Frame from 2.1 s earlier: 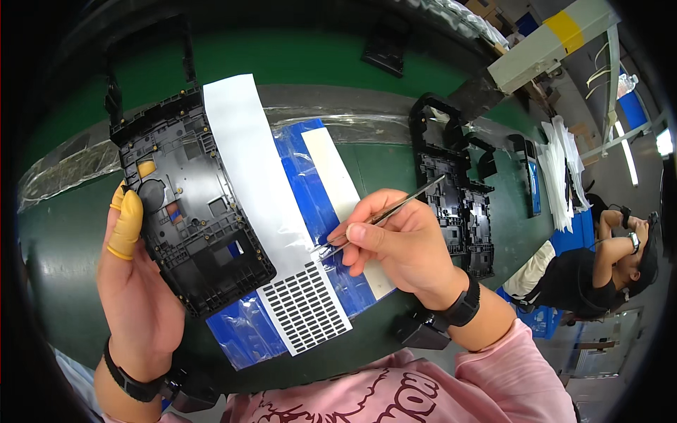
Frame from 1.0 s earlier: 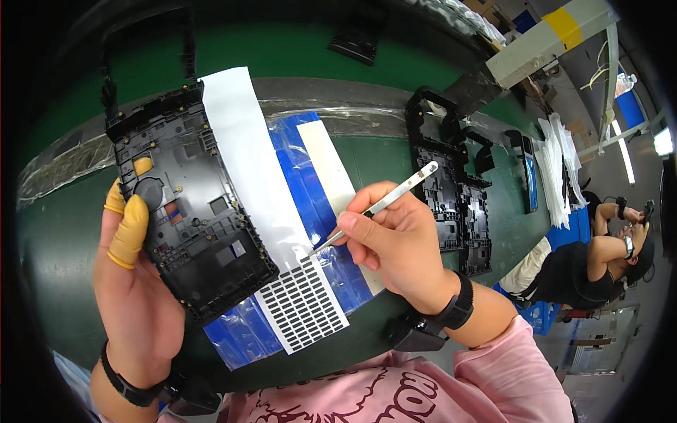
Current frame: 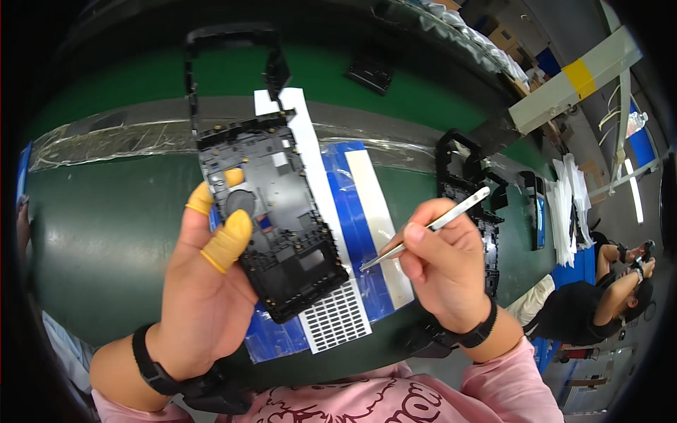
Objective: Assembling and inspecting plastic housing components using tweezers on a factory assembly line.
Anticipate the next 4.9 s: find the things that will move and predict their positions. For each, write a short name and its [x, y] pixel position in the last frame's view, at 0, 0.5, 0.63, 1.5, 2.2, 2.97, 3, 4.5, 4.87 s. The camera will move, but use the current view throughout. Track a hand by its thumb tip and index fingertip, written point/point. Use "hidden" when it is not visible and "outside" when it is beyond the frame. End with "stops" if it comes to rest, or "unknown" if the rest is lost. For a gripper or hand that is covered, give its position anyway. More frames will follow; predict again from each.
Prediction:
metal tweezers: [425, 229] [402, 238] [404, 237] [383, 247] [378, 251] [408, 220] [410, 220] [380, 240] [381, 243]
black plastic housing: [267, 196] [227, 187] [231, 182] [278, 206] [284, 212] [256, 192] [248, 181] [288, 220] [298, 227]
left hand: [241, 212]/[247, 169] [199, 204]/[209, 163] [204, 196]/[214, 158] [241, 220]/[255, 179] [250, 233]/[256, 183] [262, 272]/[221, 163] [256, 263]/[211, 154] [228, 221]/[251, 179] [244, 238]/[259, 188]
right hand: [409, 230]/[411, 224] [379, 240]/[382, 231] [380, 239]/[384, 229] [358, 256]/[359, 231] [351, 264]/[351, 236] [387, 226]/[385, 206] [395, 218]/[392, 201] [354, 256]/[353, 222] [356, 258]/[358, 224]

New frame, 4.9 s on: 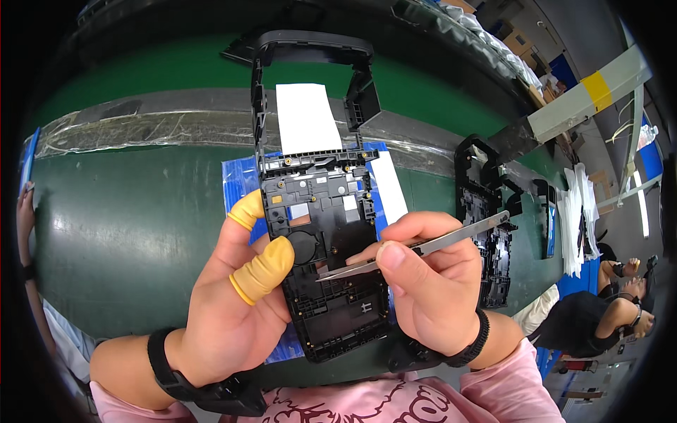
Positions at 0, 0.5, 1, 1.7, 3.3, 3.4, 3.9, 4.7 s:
metal tweezers: [415, 250] [411, 248] [408, 246] [494, 222] [432, 244] [459, 247] [449, 255] [432, 266]
black plastic housing: [323, 227] [324, 229] [321, 229] [359, 78] stops
black plastic housing: [243, 47] [243, 47] [243, 47] [243, 47] [301, 179] [328, 196] [357, 226] [352, 229]
left hand: [278, 238]/[291, 187] [283, 242]/[292, 186] [282, 245]/[288, 189] [320, 34]/[299, 20] [257, 170]/[264, 146] [303, 203]/[299, 166] [328, 243]/[326, 197] [347, 302]/[322, 198]
right hand: [389, 263]/[393, 230] [383, 259]/[385, 231] [388, 248]/[387, 224] [492, 214]/[487, 200] [407, 252]/[405, 236] [445, 254]/[445, 232] unknown

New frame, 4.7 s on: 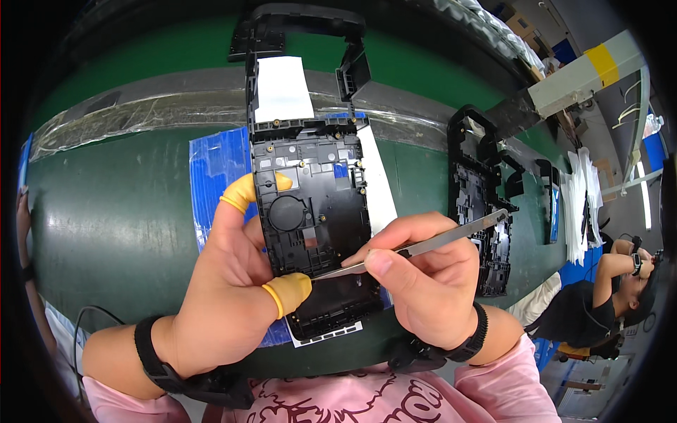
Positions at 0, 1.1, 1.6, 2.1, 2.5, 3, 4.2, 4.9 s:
metal tweezers: [410, 251] [423, 240] [407, 246] [407, 249] [408, 250] [420, 239] [576, 195] [501, 210]
black plastic housing: [314, 206] [267, 192] [312, 219] [309, 220] [305, 221] [288, 203] [386, 10] hidden
black plastic housing: [470, 180] [470, 180] [470, 180] [470, 180] [470, 180] [470, 180] [470, 180] [326, 75]
left hand: [308, 291]/[284, 173] [216, 152]/[262, 133] [269, 205]/[291, 169] unknown
right hand: [380, 260]/[383, 234] [419, 242]/[419, 207] [385, 257]/[383, 226] [386, 262]/[382, 231] [383, 261]/[380, 233] [402, 245]/[402, 220] [590, 201]/[585, 169] [478, 217]/[482, 190]

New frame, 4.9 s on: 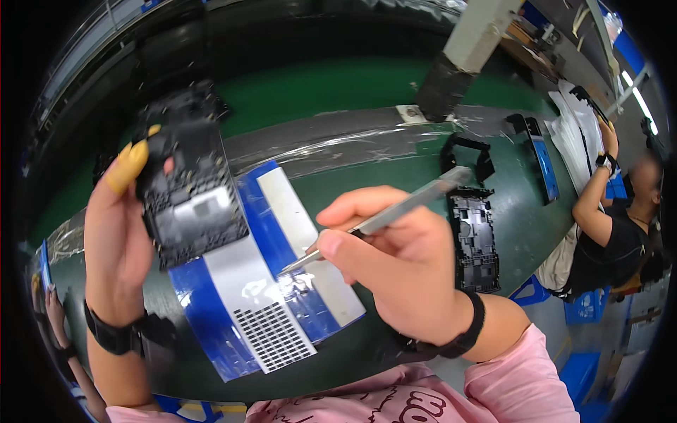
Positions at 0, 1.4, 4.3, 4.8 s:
metal tweezers: [376, 221] [320, 255] [269, 199] [277, 221]
black plastic housing: [188, 169] [166, 250] hidden hidden
left hand: [139, 155]/[160, 135] [131, 254]/[150, 233] unknown
right hand: [340, 240]/[339, 210] [283, 285]/[281, 273] [228, 243]/[235, 235] [239, 248]/[244, 252]

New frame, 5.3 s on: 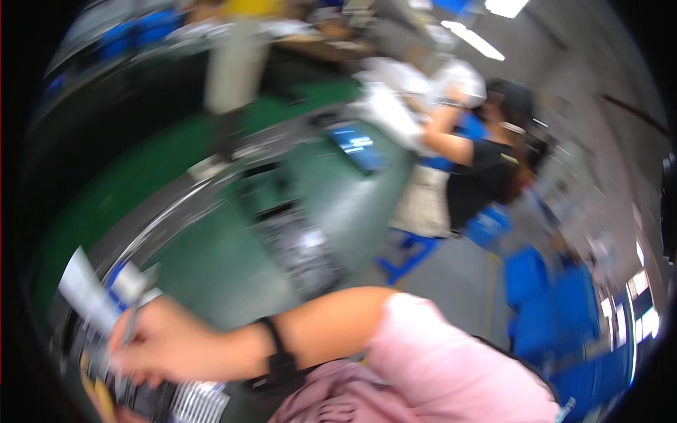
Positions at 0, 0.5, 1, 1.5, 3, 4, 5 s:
metal tweezers: [134, 317] [156, 346] [157, 347] [158, 343] [151, 322] [150, 343] [247, 234]
black plastic housing: [111, 365] [107, 353] [108, 355] [108, 356] [111, 355] [108, 362] [119, 342]
right hand: [124, 352]/[123, 348] [156, 363]/[145, 347] [155, 363]/[147, 348] [157, 360]/[148, 348] [150, 330]/[141, 318] [151, 360]/[138, 345] [244, 224]/[237, 215]

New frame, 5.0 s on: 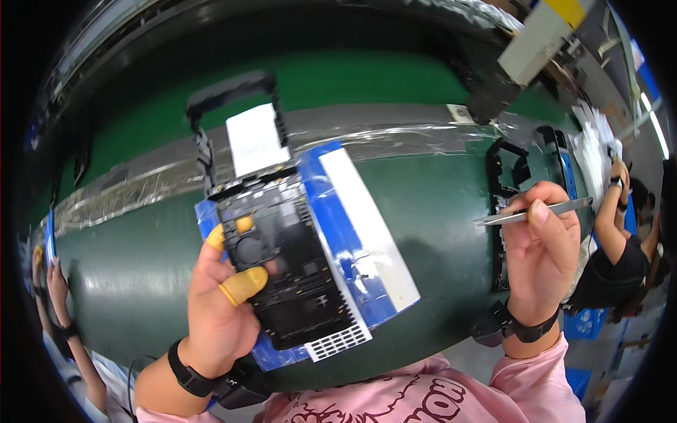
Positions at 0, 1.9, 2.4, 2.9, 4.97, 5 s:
metal tweezers: [534, 214] [414, 237] [434, 211] [367, 265] [355, 277] [355, 277]
black plastic housing: [273, 238] hidden hidden [139, 135] stops
black plastic housing: [504, 201] hidden [212, 229] [180, 226] [190, 277] [194, 277]
right hand: [541, 205]/[531, 190] [386, 246]/[394, 248] [362, 248]/[360, 236] [339, 284]/[339, 271] [336, 295]/[323, 268] [336, 295]/[323, 268]

